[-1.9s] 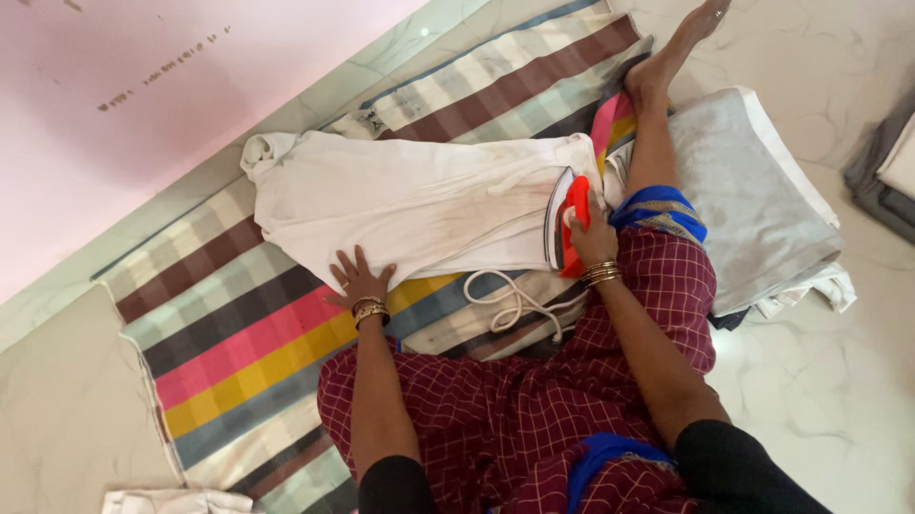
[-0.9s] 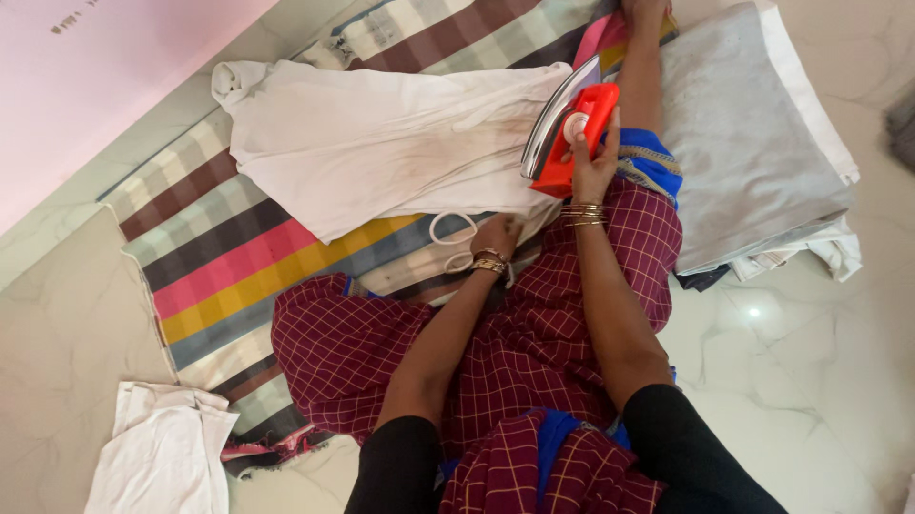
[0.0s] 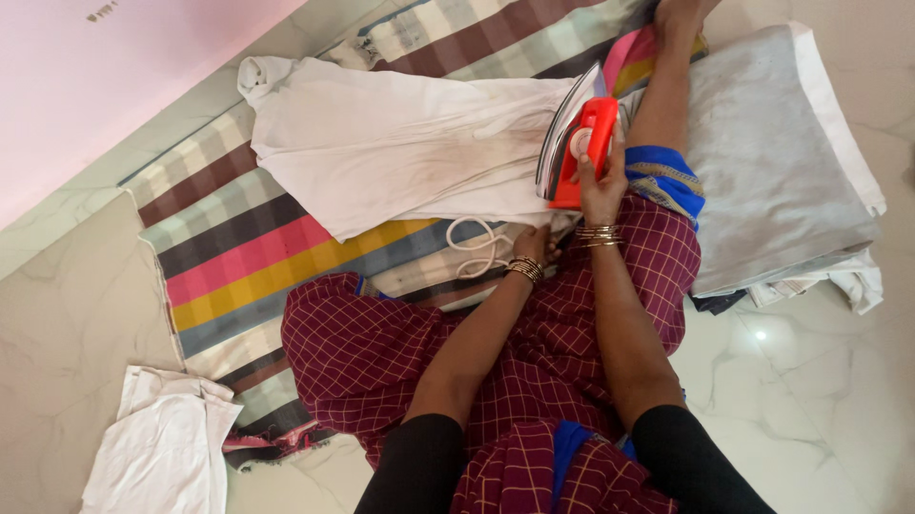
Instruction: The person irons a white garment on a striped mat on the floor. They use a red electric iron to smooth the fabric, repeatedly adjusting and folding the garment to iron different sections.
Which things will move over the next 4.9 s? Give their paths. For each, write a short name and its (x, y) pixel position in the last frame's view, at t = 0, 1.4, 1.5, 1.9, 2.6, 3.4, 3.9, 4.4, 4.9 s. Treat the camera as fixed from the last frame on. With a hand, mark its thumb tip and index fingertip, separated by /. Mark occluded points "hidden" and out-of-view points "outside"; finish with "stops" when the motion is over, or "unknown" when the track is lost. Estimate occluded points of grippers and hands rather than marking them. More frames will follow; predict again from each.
red electric iron: (578, 143) (532, 175) (497, 171) (473, 128) (419, 135) (313, 99) (296, 128) (293, 154) (338, 157)
left hand: (550, 221)/(551, 228) (403, 224)/(383, 201) (402, 226)/(382, 202) (398, 224)/(377, 202) (354, 198)/(335, 185) (359, 185)/(326, 157) (335, 164)/(315, 158) (299, 164)/(306, 167) (332, 163)/(322, 166)
right hand: (583, 157)/(618, 122) (531, 169)/(551, 134) (499, 169)/(512, 131) (470, 117)/(480, 78) (415, 124)/(418, 85) (313, 88)/(298, 50) (300, 122)/(280, 87) (299, 148)/(283, 113) (340, 155)/(329, 119)

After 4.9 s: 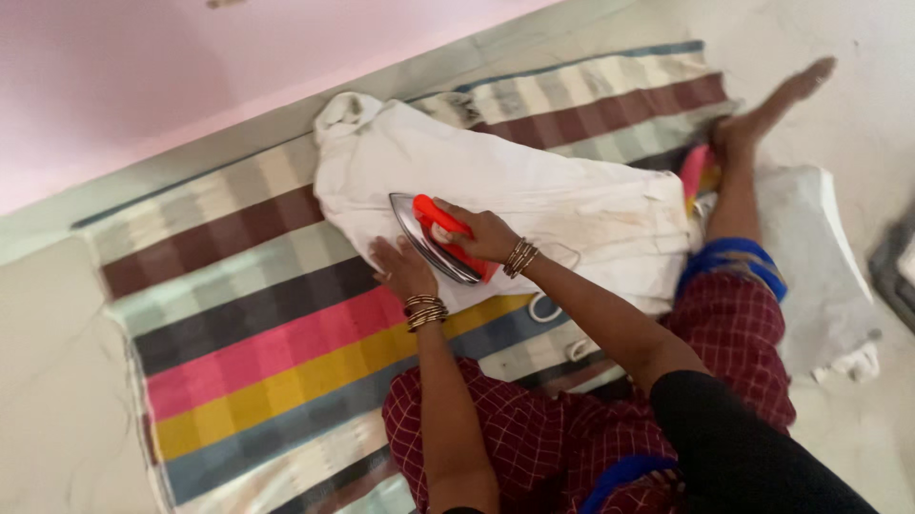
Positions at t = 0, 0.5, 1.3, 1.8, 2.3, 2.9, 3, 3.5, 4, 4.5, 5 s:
red electric iron: (440, 237) (552, 241) (516, 233) (636, 229) (505, 207) (413, 188) (410, 194) (525, 222) (644, 251) (640, 270) (632, 248)
left hand: (403, 239)/(376, 239) (450, 263)/(398, 232) (463, 263)/(428, 227) (464, 266)/(434, 232) (461, 267)/(418, 233) (459, 266)/(406, 234) (461, 267)/(408, 235) (458, 269)/(405, 237) (451, 266)/(399, 233) (449, 265)/(401, 231) (439, 264)/(409, 240)
right hand: (445, 236)/(437, 196) (557, 241)/(564, 204) (521, 232)/(528, 196) (644, 220)/(666, 193) (509, 200)/(514, 164) (412, 179)/(408, 139) (410, 183)/(405, 145) (527, 217)/(536, 181) (651, 247)/(673, 220) (645, 266)/(669, 242) (629, 246)/(652, 221)

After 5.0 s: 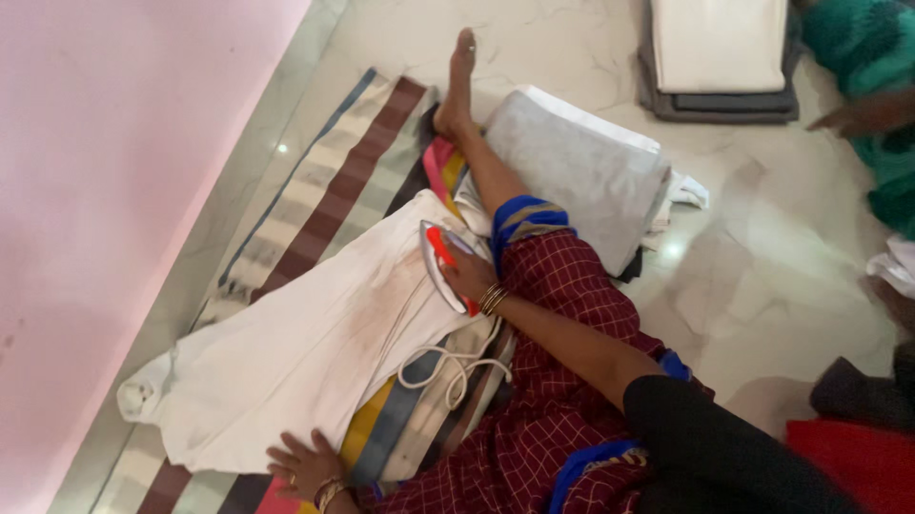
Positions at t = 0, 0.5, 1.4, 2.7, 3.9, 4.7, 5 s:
red electric iron: (448, 267) (452, 272) (435, 263) (450, 265) (451, 292) (437, 285) (397, 347)
left hand: (315, 422)/(276, 426) (318, 435)/(279, 445) (320, 449)/(286, 456) (316, 446)/(280, 453) (314, 450)/(280, 456) (305, 446)/(266, 462) (302, 449)/(263, 469)
right hand: (444, 268)/(443, 233) (449, 272)/(448, 241) (431, 260)/(428, 228) (449, 263)/(447, 229) (448, 292)/(445, 260) (434, 276)/(431, 241) (400, 345)/(384, 309)

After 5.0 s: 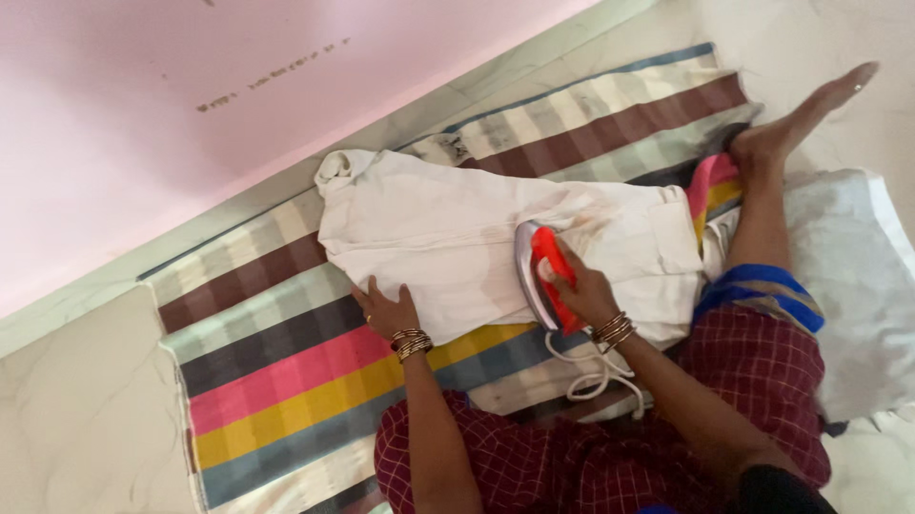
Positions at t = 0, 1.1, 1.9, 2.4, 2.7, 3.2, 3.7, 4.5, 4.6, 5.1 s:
red electric iron: (546, 276) (460, 267) (380, 237) (533, 243) (665, 282) (666, 273) (695, 265) (693, 271) (709, 270) (645, 265)
white stained trousers: (493, 246) (493, 246) (493, 246) (493, 246) (487, 236) (523, 241) (608, 234) (606, 240) (633, 233) (595, 241)
left hand: (404, 289)/(370, 279) (400, 289)/(371, 276) (383, 279)/(372, 276) (392, 275)/(364, 273) (392, 265)/(359, 259) (378, 230)/(355, 229) (629, 268)/(622, 232) (630, 223)/(607, 207) (582, 225)/(564, 210) (487, 267)/(467, 264)
right hand: (551, 276)/(560, 237) (467, 267)/(466, 228) (377, 232)/(372, 193) (541, 243)/(550, 205) (672, 276)/(704, 248) (668, 277)/(695, 248) (702, 273)/(737, 256) (708, 280)/(738, 266) (721, 281)/(755, 266) (648, 282)/(668, 248)

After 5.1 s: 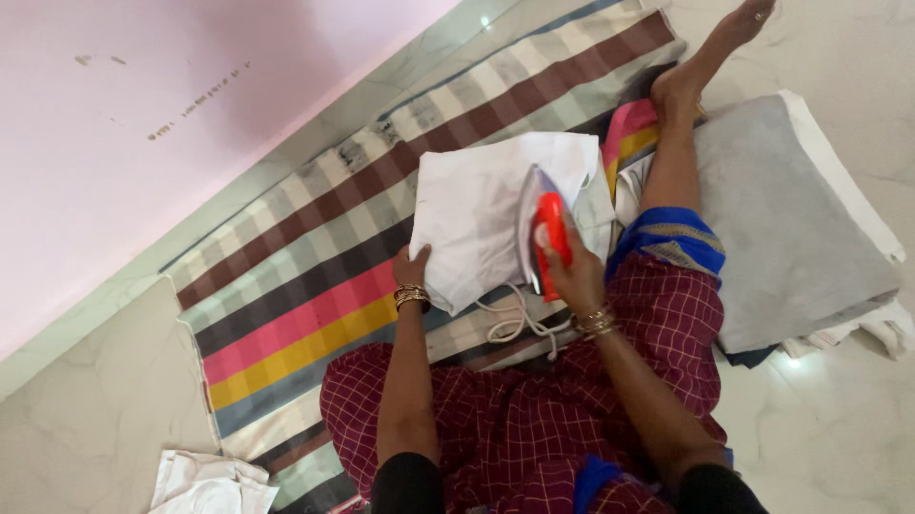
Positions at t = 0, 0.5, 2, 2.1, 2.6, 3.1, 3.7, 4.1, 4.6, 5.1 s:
red electric iron: (543, 233) (507, 207) (441, 208) (442, 194) (492, 260) (565, 262) (578, 269) (577, 322) (550, 349) (566, 328)
white stained trousers: (497, 214) (488, 221) (488, 221) (488, 221) (488, 221) (509, 227) (518, 228) (534, 190) (599, 22) (841, 223)
left hand: (432, 246)/(419, 245) (439, 272)/(426, 265) (450, 298)/(429, 275) (450, 300)/(430, 277) (454, 298)/(435, 273) (447, 279)/(430, 267) (463, 249)/(449, 255) (446, 158)/(446, 161) (711, 35)/outside (760, 403)/(783, 380)
right hand: (547, 249)/(566, 214) (511, 201)/(517, 167) (447, 201)/(443, 168) (448, 181)/(450, 149) (497, 252)/(493, 220) (565, 264)/(579, 229) (568, 270)/(584, 239) (579, 332)/(588, 291) (546, 355)/(544, 313) (550, 344)/(548, 306)

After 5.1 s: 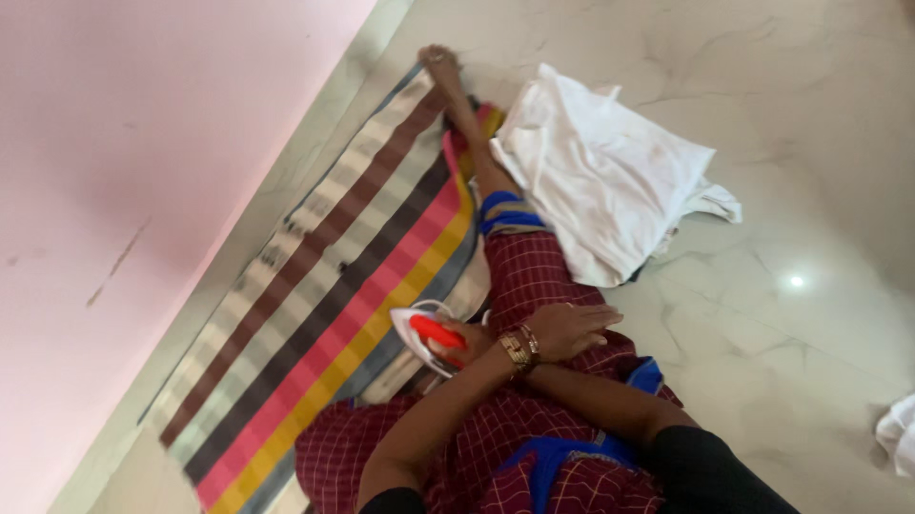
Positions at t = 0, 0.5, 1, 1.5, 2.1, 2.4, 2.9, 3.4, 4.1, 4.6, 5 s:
red electric iron: (433, 337) (307, 372) (271, 462) (230, 452) (250, 419) (240, 441) (276, 429) outside stops
white garment: outside outside outside outside outside outside outside outside (45, 302) (39, 336) (31, 360)
left hand: (601, 343)/(615, 318) (340, 489)/(337, 473) outside outside outside outside outside outside outside outside outside
right hand: (431, 356)/(425, 324) (394, 289)/(398, 286) (420, 325)/(419, 311) (416, 316)/(415, 299) (422, 311)/(421, 293) (420, 316)/(419, 299) (426, 316)/(422, 292) (497, 231)/(492, 209) (137, 342)/(131, 220) (198, 312)/(209, 287) (214, 302)/(207, 301)

